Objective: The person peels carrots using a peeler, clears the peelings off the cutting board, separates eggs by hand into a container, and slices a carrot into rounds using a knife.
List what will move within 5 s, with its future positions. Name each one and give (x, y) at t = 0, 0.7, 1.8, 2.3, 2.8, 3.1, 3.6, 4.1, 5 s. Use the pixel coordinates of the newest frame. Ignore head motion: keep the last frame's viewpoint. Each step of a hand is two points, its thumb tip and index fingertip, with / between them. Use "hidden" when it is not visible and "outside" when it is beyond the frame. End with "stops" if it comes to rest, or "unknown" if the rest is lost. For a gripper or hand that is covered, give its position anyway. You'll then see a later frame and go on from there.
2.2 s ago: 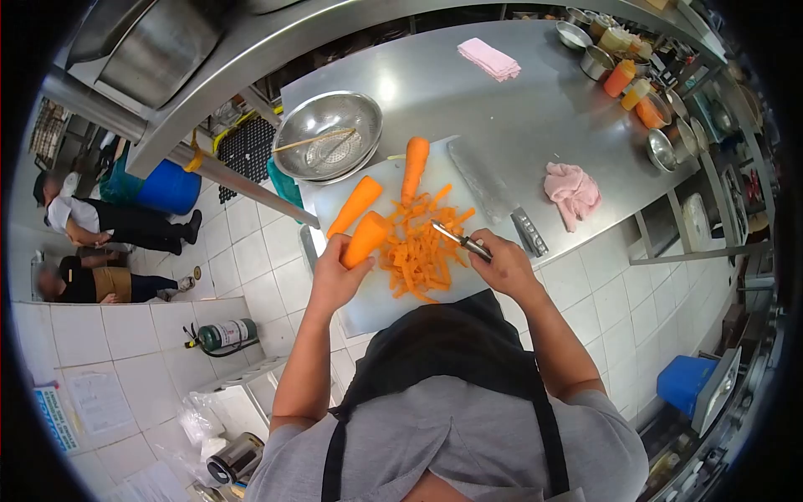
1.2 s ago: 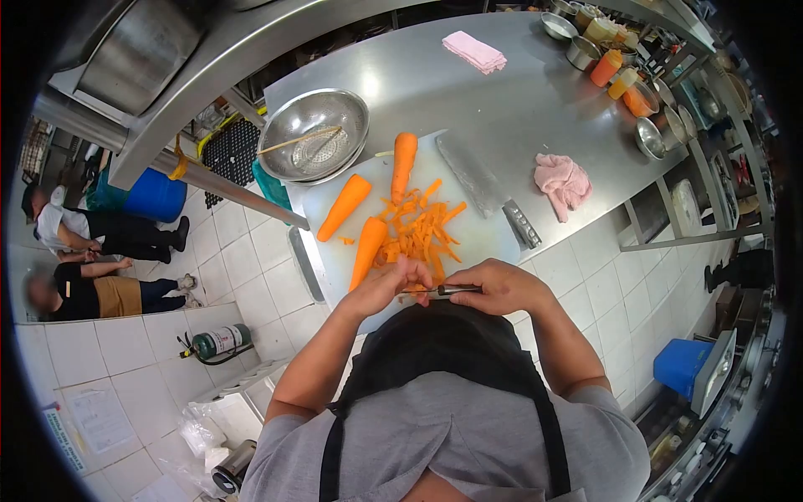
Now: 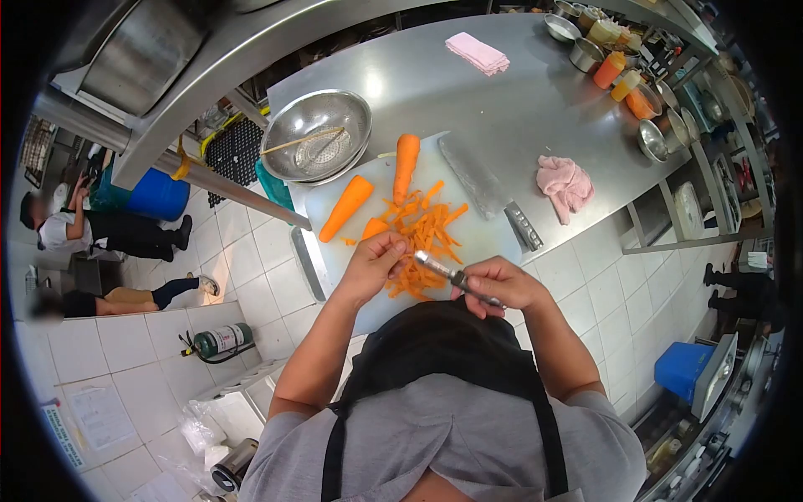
metal vegetable peeler: (457, 279) (458, 243) (467, 224) (469, 222) (475, 222) (412, 282) (427, 240) (401, 301) (402, 290)
broad peeled carrot: (373, 231) (373, 245) (351, 218) stops
long tapered carrot: (405, 168) (405, 168) (405, 168) (429, 154) (378, 263) (381, 258) (383, 289) (389, 272) (383, 282)
left hand: (403, 249)/(408, 249) (380, 264)/(359, 243) (394, 180)/(374, 150) (432, 149)/(408, 120) (382, 282)/(383, 256) (399, 293)/(389, 252) (389, 333)/(385, 285) (407, 317)/(392, 267) (396, 331)/(384, 272)
right hand: (465, 282)/(455, 302) (468, 263)/(464, 244) (472, 244)/(479, 229) (476, 244)/(482, 230) (483, 240)/(481, 227) (421, 289)/(423, 274) (430, 248)/(436, 244) (413, 308)/(411, 296) (412, 297)/(412, 284)

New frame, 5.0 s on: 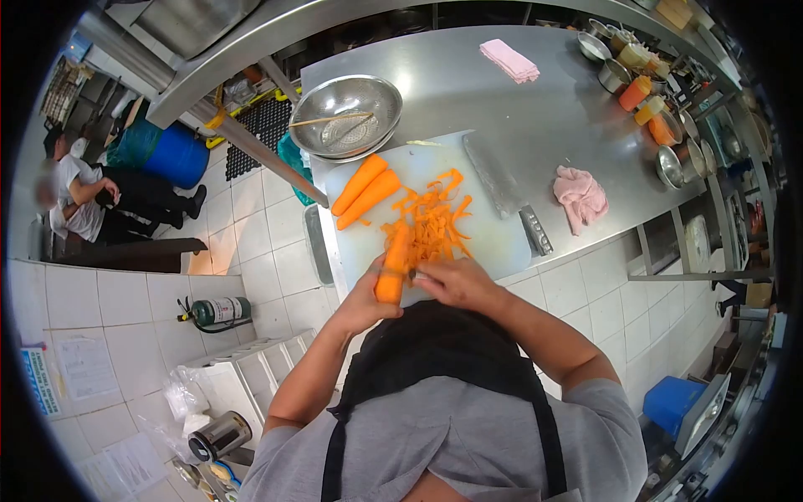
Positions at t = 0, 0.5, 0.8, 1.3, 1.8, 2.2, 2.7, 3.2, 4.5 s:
metal vegetable peeler: (412, 272) (413, 292) (425, 242) (414, 291) (439, 239) (413, 272) (412, 284) (436, 238) (425, 264)
left hand: (400, 313)/(396, 254) (410, 298)/(404, 255) (409, 314)/(408, 269) (413, 299)/(409, 254) (401, 300)/(401, 258) (408, 303)/(404, 247) (413, 293)/(405, 245) (406, 294)/(402, 251) (402, 294)/(398, 250)
right hand: (421, 281)/(422, 268) (423, 300)/(422, 289) (435, 253)/(436, 245) (424, 301)/(425, 288) (444, 246)/(446, 243) (421, 286)/(421, 272) (422, 294)/(420, 282) (440, 247)/(442, 246) (434, 267)/(438, 265)

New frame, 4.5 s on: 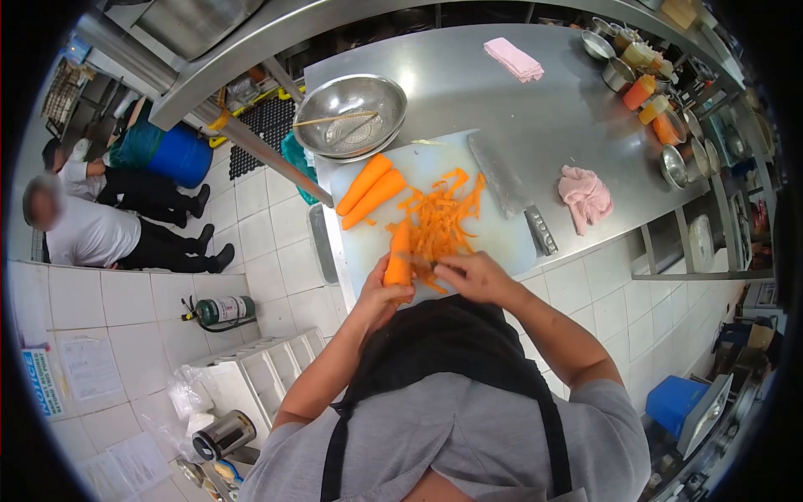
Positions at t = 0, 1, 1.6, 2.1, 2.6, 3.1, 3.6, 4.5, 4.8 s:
metal vegetable peeler: (430, 265) (430, 244) (429, 253) (452, 240) (471, 243) (441, 261) (430, 257) (458, 226) (424, 264)
long tapered carrot: (399, 257) (408, 266) (408, 267) (396, 259) (390, 276) (418, 276) (397, 277) (410, 271) (401, 268)
left hand: (407, 294)/(403, 250) (416, 305)/(416, 256) (419, 306)/(411, 252) (404, 281)/(402, 246) (406, 261)/(410, 243) (434, 288)/(437, 263) (413, 280)/(408, 256) (416, 284)/(411, 245) (420, 274)/(408, 248)
right hand: (440, 268)/(443, 266) (435, 258)/(441, 252) (438, 264)/(441, 256) (453, 256)/(451, 251) (476, 252)/(474, 248) (446, 274)/(452, 262) (438, 269)/(444, 265) (456, 239)/(464, 240) (432, 276)/(440, 266)

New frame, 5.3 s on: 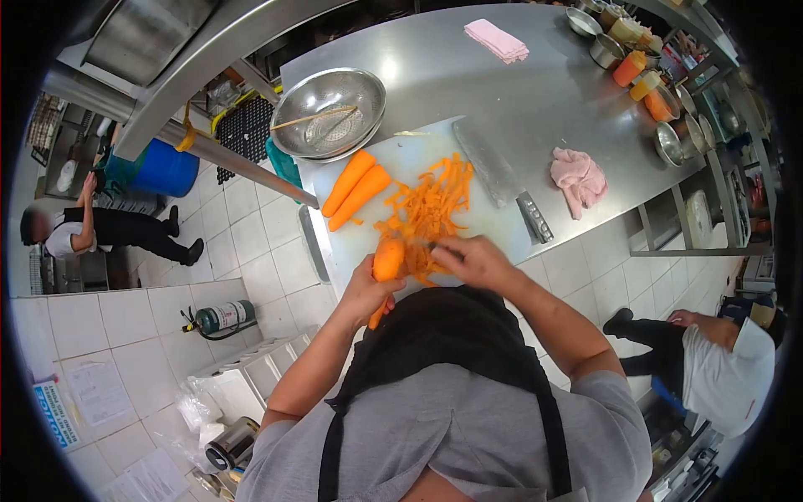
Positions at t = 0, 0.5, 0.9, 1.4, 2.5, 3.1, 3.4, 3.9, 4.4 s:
metal vegetable peeler: (429, 246) (438, 236) (405, 269) (408, 266) (418, 256) (414, 264) (442, 228) (414, 258) (420, 255)
left hand: (405, 282)/(394, 261) (402, 283)/(394, 268) (408, 283)/(402, 264) (410, 283)/(403, 268) (408, 275)/(397, 266) (407, 276)/(395, 255) (410, 283)/(397, 259) (404, 265)/(395, 254) (409, 273)/(404, 268)
right hand: (436, 254)/(441, 251) (442, 246)/(446, 241) (416, 277)/(423, 269) (419, 277)/(425, 266) (429, 264)/(435, 258) (423, 272)/(432, 268) (447, 237)/(455, 237) (424, 269)/(430, 258) (429, 266)/(436, 261)

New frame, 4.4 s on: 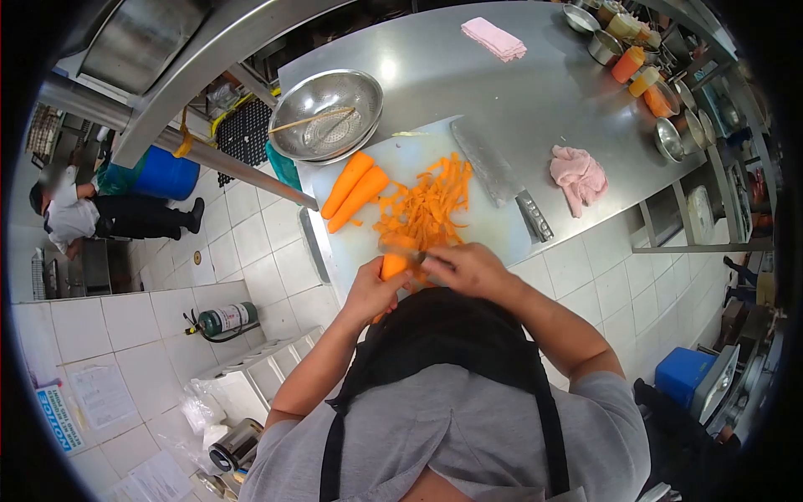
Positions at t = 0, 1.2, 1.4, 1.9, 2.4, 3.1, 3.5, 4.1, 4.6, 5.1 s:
metal vegetable peeler: (419, 256) (412, 267) (447, 222) (444, 223) (453, 220) (461, 230) (445, 226) (441, 238) (430, 252) (465, 250)
long tapered carrot: (393, 269) (398, 263) (397, 268) (393, 265) (397, 263) (371, 269) (390, 260) (396, 263) (394, 268) (355, 204)
left hand: (408, 274)/(403, 269) (412, 279)/(404, 267) (413, 279)/(403, 261) (403, 281)/(389, 257) (405, 276)/(389, 247) (389, 280)/(395, 246) (399, 281)/(396, 249) (398, 273)/(393, 250) (397, 279)/(390, 256) (369, 220)/(358, 190)
right hand: (428, 267)/(435, 261) (421, 279)/(430, 268) (448, 236)/(456, 231) (447, 236)/(454, 229) (454, 232)/(462, 229) (465, 242)/(470, 236) (447, 236)/(453, 232) (447, 249)/(452, 250) (436, 261)/(443, 263) (470, 262)/(474, 260)

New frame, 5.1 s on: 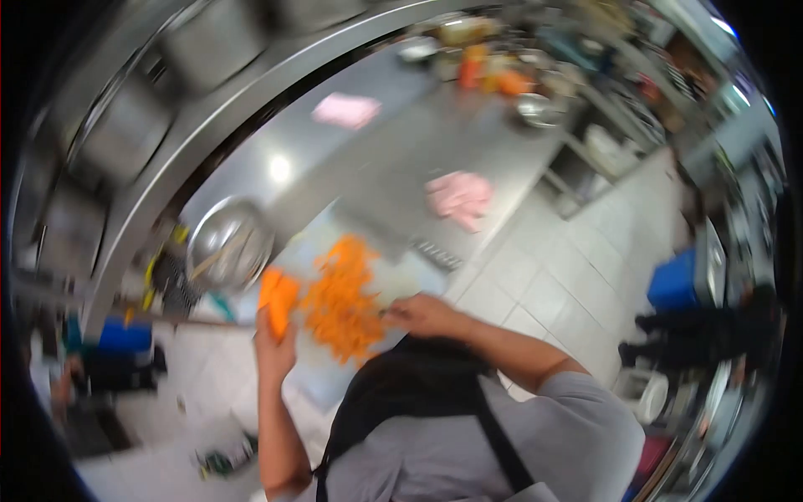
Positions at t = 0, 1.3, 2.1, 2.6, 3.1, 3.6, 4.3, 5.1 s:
metal vegetable peeler: (381, 312) (366, 322) (437, 244) (370, 249) (368, 316) (427, 208) (414, 207) (414, 207)
long tapered carrot: (276, 314) (298, 255) stops
steel cleaver: (391, 233) (391, 233) (391, 233) (391, 233) (391, 233) (391, 233) (373, 208) (373, 289)
pile of carrot peelings: (341, 301) (341, 301) (341, 301) (341, 301) (341, 301) (341, 301) (343, 297) (343, 319)
left hand: (291, 323)/(273, 302) (352, 332)/(353, 322) (318, 343)/(318, 325) (317, 330)/(297, 317) (338, 320)/(334, 316) (317, 324)/(313, 335) (367, 336)/(312, 327) (342, 343)/(300, 321)
right hand: (389, 321)/(394, 317) (377, 333)/(393, 331) (431, 252)/(433, 242) (392, 260)/(388, 246) (386, 324)/(379, 311) (439, 222)/(440, 208) (411, 229)/(408, 216) (412, 314)/(407, 301)

